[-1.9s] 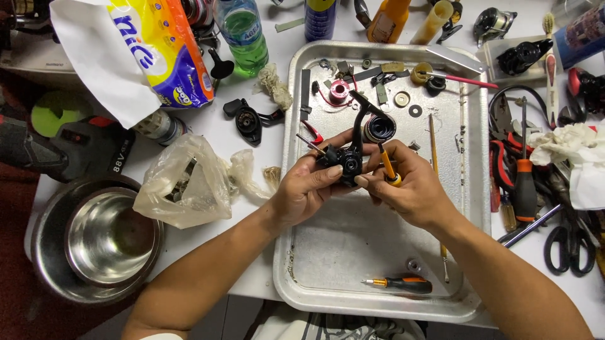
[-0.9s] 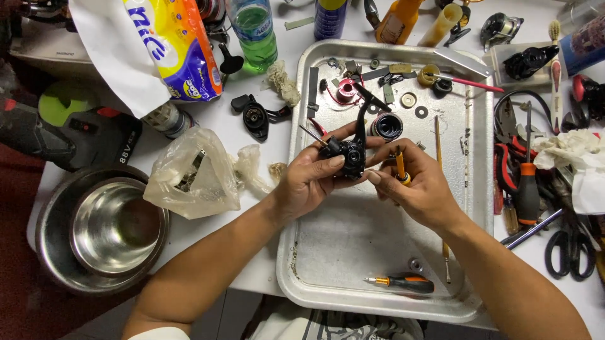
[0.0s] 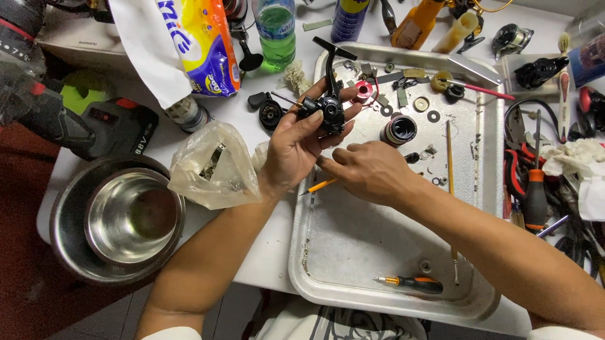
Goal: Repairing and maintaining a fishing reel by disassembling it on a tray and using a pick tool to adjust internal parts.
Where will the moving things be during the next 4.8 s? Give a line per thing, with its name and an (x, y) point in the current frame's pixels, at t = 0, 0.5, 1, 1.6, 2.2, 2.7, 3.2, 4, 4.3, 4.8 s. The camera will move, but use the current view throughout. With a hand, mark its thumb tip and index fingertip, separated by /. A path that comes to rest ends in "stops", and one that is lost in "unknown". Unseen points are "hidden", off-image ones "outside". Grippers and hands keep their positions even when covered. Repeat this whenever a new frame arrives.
black fishing reel body: (329, 110) (329, 111) (330, 111) (333, 115) (333, 116) (335, 116) (336, 117) (376, 167) (379, 172) (380, 175)
yellow-handled screwdriver with orange shaft: (323, 184) (330, 190) (341, 202) (322, 208) (348, 182) (341, 183) (336, 187) (420, 172) (410, 176) (408, 178)
left hand: (319, 115)/(329, 79) (320, 114)/(330, 79) (319, 116)/(331, 80) (322, 116)/(336, 82) (323, 118)/(336, 84) (323, 119)/(336, 86) (324, 120)/(337, 85) (384, 189)/(395, 140) (390, 190)/(400, 141) (393, 196)/(403, 146)
right hand: (337, 170)/(324, 161) (341, 173)/(331, 169) (351, 188)/(335, 178) (336, 186)/(321, 185) (354, 189)/(346, 173) (345, 193)/(339, 181) (346, 198)/(340, 184) (397, 166)/(395, 158) (395, 173)/(395, 161) (397, 174)/(397, 165)

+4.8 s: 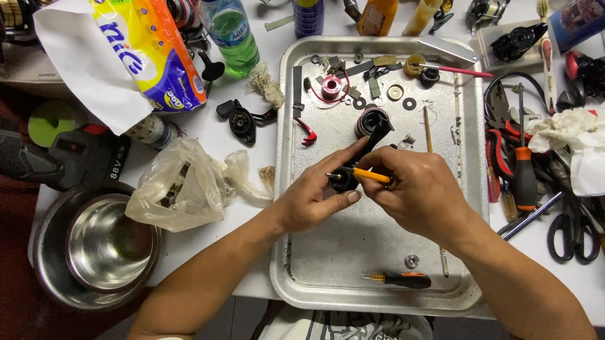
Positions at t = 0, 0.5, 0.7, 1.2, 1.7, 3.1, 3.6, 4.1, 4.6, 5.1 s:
black fishing reel body: (345, 177) (348, 178) (345, 176) (347, 179) (346, 181) (340, 164) (340, 162) (333, 157) stops
yellow-handled screwdriver with orange shaft: (375, 176) (385, 161) (389, 157) (390, 161) (388, 162) (375, 168) (377, 167) (401, 137) (397, 148) (398, 136)
left hand: (360, 197)/(366, 143) (359, 199)/(368, 146) (356, 191)/(368, 137) (358, 199)/(371, 142) (355, 203)/(373, 148) (336, 172)/(352, 129) (336, 171)/(352, 127) (329, 165)/(344, 120) stops
right hand: (363, 173)/(363, 163) (359, 177)/(370, 166) (359, 177)/(368, 165) (366, 168)/(381, 155) (361, 171)/(379, 157) (355, 181)/(374, 167) (359, 183)/(374, 166) (399, 150)/(381, 151) (397, 154)/(376, 152) (405, 148)/(380, 144)

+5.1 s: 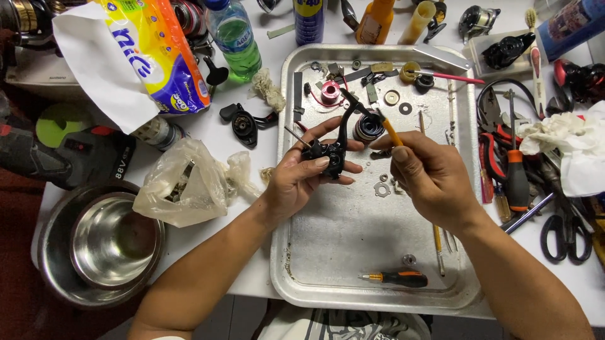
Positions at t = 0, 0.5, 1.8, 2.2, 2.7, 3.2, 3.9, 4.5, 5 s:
black fishing reel body: (332, 155) (319, 150) (308, 148) (330, 166) (324, 164) (302, 145) (305, 148) stops
yellow-handled screwdriver with orange shaft: (394, 136) (350, 160) (366, 153) (386, 156) (357, 168) (349, 155) (360, 159) (354, 160) (376, 153)
left hand: (326, 160)/(340, 119) (321, 157)/(328, 116) (317, 142)/(318, 145) (346, 165)/(347, 166) (352, 172)/(352, 163) (319, 143)/(320, 139) (316, 144)/(320, 137) (328, 150)/(332, 148) (316, 151)/(325, 132)
right hand: (400, 147)/(377, 144) (362, 167)/(344, 165) (383, 180)/(382, 159) (377, 162)/(368, 156) (362, 179)/(363, 176) (403, 172)/(384, 139) (366, 185)/(374, 162) (361, 174)/(360, 155) (383, 179)/(387, 147)

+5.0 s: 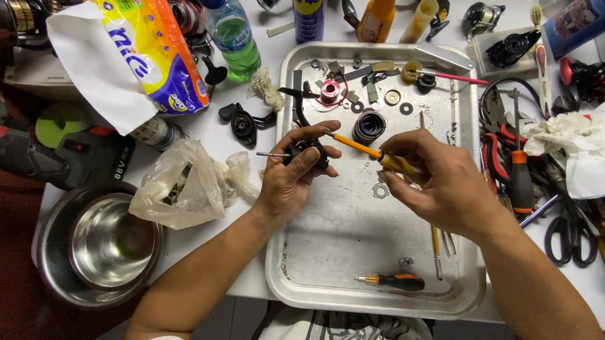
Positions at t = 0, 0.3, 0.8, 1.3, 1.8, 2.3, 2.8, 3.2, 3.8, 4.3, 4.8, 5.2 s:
black fishing reel body: (306, 151) (306, 151) (312, 164) (315, 167) (315, 169) (316, 171) (317, 172) (317, 173) (319, 174) (320, 174) (301, 152) (305, 156)
yellow-handled screwdriver with orange shaft: (376, 154) (384, 158) (371, 169) (370, 173) (369, 175) (374, 176) (375, 176) (377, 176) (376, 176) (367, 184) (384, 170) (369, 171)
left hand: (315, 152)/(324, 133) (329, 161)/(327, 140) (342, 173)/(338, 153) (348, 178)/(341, 160) (347, 176)/(343, 164) (348, 177)/(345, 158) (347, 175)/(347, 155) (349, 176)/(348, 157) (348, 177)/(348, 162) (349, 179)/(348, 164) (301, 135)/(320, 137) (301, 133)/(322, 141)
right hand: (384, 181)/(388, 148) (397, 174)/(390, 152) (395, 183)/(384, 164) (395, 183)/(382, 171) (391, 186)/(381, 174) (383, 186)/(391, 175) (379, 189)/(391, 174) (376, 187)/(400, 180) (381, 187)/(400, 183) (381, 195)/(389, 196) (401, 184)/(395, 166) (388, 182)/(381, 171)

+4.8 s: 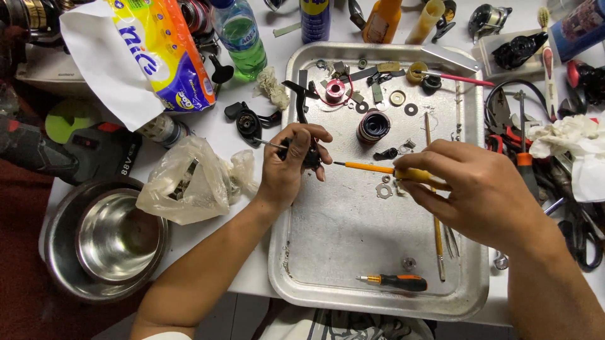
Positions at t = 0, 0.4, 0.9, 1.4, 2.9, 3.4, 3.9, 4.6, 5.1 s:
yellow-handled screwdriver with orange shaft: (388, 170) (372, 172) (372, 172) (373, 174) (366, 179) (353, 175) (367, 185) (365, 184) (356, 177)
left hand: (305, 134)/(324, 137) (305, 132)/(326, 140) (308, 135)/(330, 143) (323, 150)/(338, 149) (334, 152)/(337, 145) (326, 143)/(328, 138) (336, 153)/(338, 148) (330, 152)/(333, 146) (329, 152)/(333, 146)
right hand: (404, 185)/(398, 166) (391, 183)/(385, 171) (394, 179)/(383, 173) (389, 183)/(387, 172) (375, 196)/(385, 179) (385, 168)/(375, 179) (373, 202)/(375, 177) (376, 205)/(375, 177) (372, 186)/(363, 177)

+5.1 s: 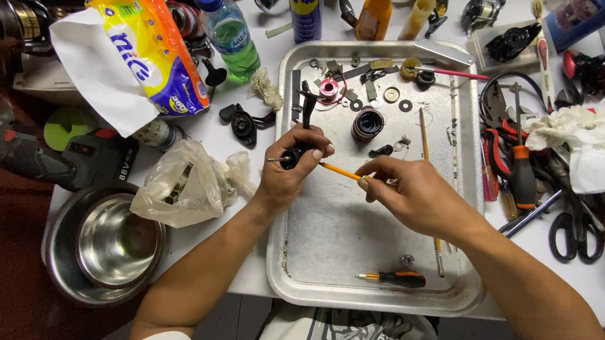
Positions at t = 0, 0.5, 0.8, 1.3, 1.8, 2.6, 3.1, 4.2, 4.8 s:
right hand: (365, 183)/(357, 174) (363, 186)/(356, 180) (369, 178)/(369, 174) (363, 205)/(364, 179) (365, 183)/(360, 164) (364, 192)/(362, 179) (356, 207)/(357, 176) (362, 184)/(348, 184) (360, 179)/(353, 177)

